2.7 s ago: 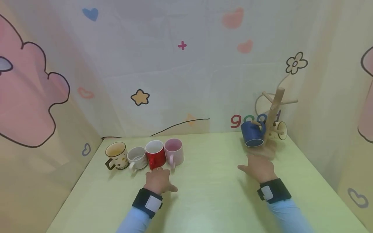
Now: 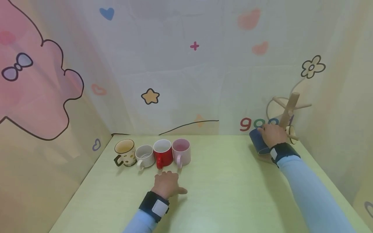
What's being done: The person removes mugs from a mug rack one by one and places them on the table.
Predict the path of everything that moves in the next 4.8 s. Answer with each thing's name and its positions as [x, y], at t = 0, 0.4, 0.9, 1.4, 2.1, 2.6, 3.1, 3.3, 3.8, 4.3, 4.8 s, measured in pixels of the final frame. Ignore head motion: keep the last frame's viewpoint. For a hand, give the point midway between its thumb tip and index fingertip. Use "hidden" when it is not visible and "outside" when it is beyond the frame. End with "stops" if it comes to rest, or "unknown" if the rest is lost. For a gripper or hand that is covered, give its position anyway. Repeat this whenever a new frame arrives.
dark blue mug: [260, 141] [261, 143] [264, 145] [268, 147] [267, 147] [267, 147] [267, 147] [268, 147] [276, 147] stops
right hand: [258, 129] [260, 130] [264, 133] [267, 135] [268, 135] [271, 135] [272, 138] [274, 139] [278, 140] [282, 137] [284, 138]

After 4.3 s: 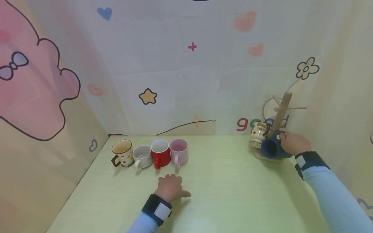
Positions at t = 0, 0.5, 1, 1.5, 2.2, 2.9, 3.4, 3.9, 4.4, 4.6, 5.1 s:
dark blue mug: [275, 146] [275, 146] [275, 148] [274, 148] [273, 148] [276, 148] [276, 153] [248, 168] [226, 191] [221, 199] [216, 207]
left hand: [188, 186] [188, 186] [189, 186] [188, 186] [188, 186] [189, 186] [189, 187] [192, 185] [198, 184] [201, 185] [208, 193]
right hand: [278, 137] [280, 138] [277, 151] [275, 151] [273, 149] [277, 150] [272, 153] [248, 162] [227, 180] [222, 186] [218, 193]

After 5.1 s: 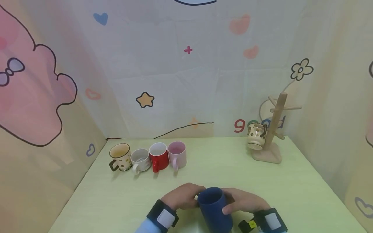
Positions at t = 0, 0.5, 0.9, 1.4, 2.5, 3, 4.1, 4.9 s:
dark blue mug: [215, 209] [217, 206] [213, 198] [205, 184] [198, 156] [197, 153] stops
left hand: [207, 195] [205, 198] [202, 195] [197, 187] [197, 162] [197, 158] [198, 161] [189, 178]
right hand: [216, 195] [220, 188] [223, 182] [236, 188] [235, 190] [235, 191] [234, 190] [239, 184]

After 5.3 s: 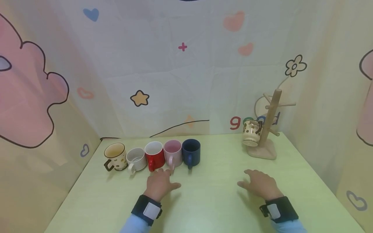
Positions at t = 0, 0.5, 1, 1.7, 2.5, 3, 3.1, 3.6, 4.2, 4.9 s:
left hand: [179, 175] [175, 178] [173, 178] [175, 180] [175, 181] [176, 181] [177, 181] [176, 181] [178, 181] [179, 183]
right hand: [241, 174] [260, 153] [269, 135] [270, 132] [275, 130] [257, 131] [252, 132] [250, 131] [255, 136] [261, 137]

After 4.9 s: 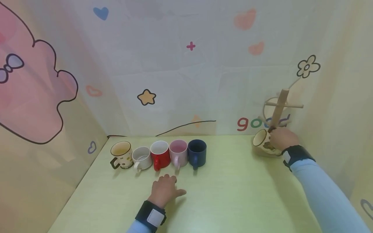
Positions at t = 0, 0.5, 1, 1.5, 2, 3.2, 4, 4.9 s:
cream spotted mug with brown handle: [265, 140] [269, 141] [268, 141] [268, 141] [268, 141] [271, 143] [249, 158] [216, 207]
left hand: [184, 184] [184, 184] [185, 184] [185, 185] [184, 185] [186, 185] [190, 184] [208, 188]
right hand: [270, 139] [274, 136] [273, 134] [269, 143] [268, 142] [271, 145] [248, 152] [217, 195]

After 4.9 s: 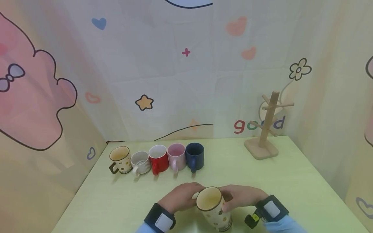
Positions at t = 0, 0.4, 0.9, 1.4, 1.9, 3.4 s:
cream spotted mug with brown handle: [214, 208] [214, 206] [207, 191] [189, 166] [142, 140] hidden
left hand: [206, 190] [203, 195] [198, 188] [182, 169] [141, 149] unknown
right hand: [214, 196] [215, 193] [224, 177] [234, 178] [234, 182] unknown

